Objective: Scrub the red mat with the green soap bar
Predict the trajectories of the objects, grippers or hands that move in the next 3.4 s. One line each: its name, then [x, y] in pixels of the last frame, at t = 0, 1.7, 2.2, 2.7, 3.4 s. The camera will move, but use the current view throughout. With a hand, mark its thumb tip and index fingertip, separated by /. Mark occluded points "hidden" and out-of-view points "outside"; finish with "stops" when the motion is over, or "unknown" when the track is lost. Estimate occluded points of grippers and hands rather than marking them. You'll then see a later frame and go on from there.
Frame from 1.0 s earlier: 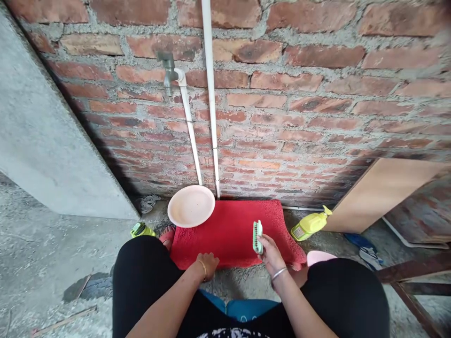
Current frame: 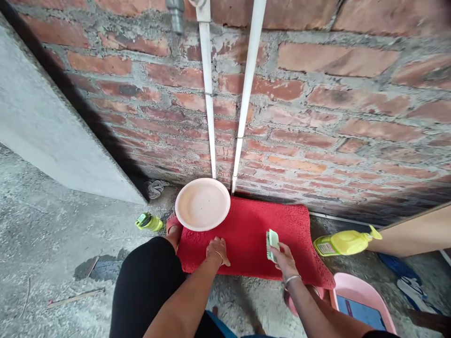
light green scrub brush: [272, 246] hidden [280, 216] [296, 223] [283, 217]

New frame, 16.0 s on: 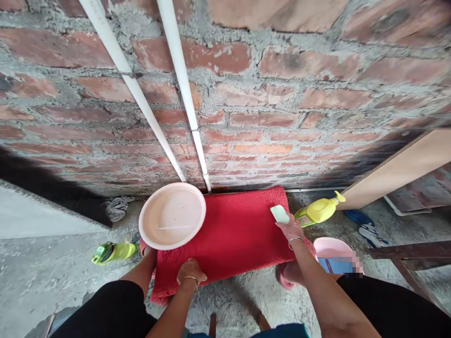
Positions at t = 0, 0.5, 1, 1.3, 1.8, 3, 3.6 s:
light green scrub brush: [280, 215] [276, 237] [276, 240] [245, 249] [237, 250] [253, 258] [237, 277]
right hand: [278, 222]/[287, 214] [276, 242]/[283, 234] [274, 249]/[282, 239] [255, 261]/[249, 238] [243, 263]/[241, 243] [251, 273]/[252, 252] [251, 285]/[242, 265]

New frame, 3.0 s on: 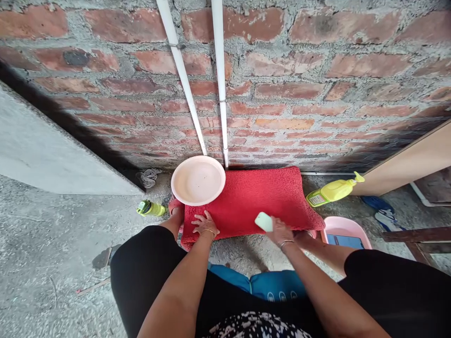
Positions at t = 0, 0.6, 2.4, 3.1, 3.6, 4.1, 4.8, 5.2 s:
light green scrub brush: [265, 223] [250, 235] hidden [284, 217] [256, 217] [250, 219] [243, 222] [276, 219]
right hand: [263, 233]/[264, 218] [261, 242]/[254, 227] unknown

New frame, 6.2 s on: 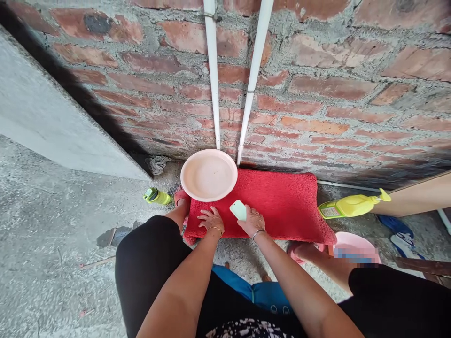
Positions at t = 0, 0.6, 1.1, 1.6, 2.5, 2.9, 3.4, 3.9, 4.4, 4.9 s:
light green scrub brush: [239, 210] [246, 211] [277, 214] [256, 223] [275, 228] [259, 228] [258, 224] [290, 228] [286, 230] [284, 228]
right hand: [241, 220]/[248, 206] [248, 221]/[255, 207] [269, 220]/[282, 215] [257, 234]/[263, 219] [272, 237]/[281, 225] [261, 240]/[266, 224] [260, 235]/[266, 220] [285, 235]/[296, 227] [283, 239]/[292, 229] [283, 239]/[291, 228]

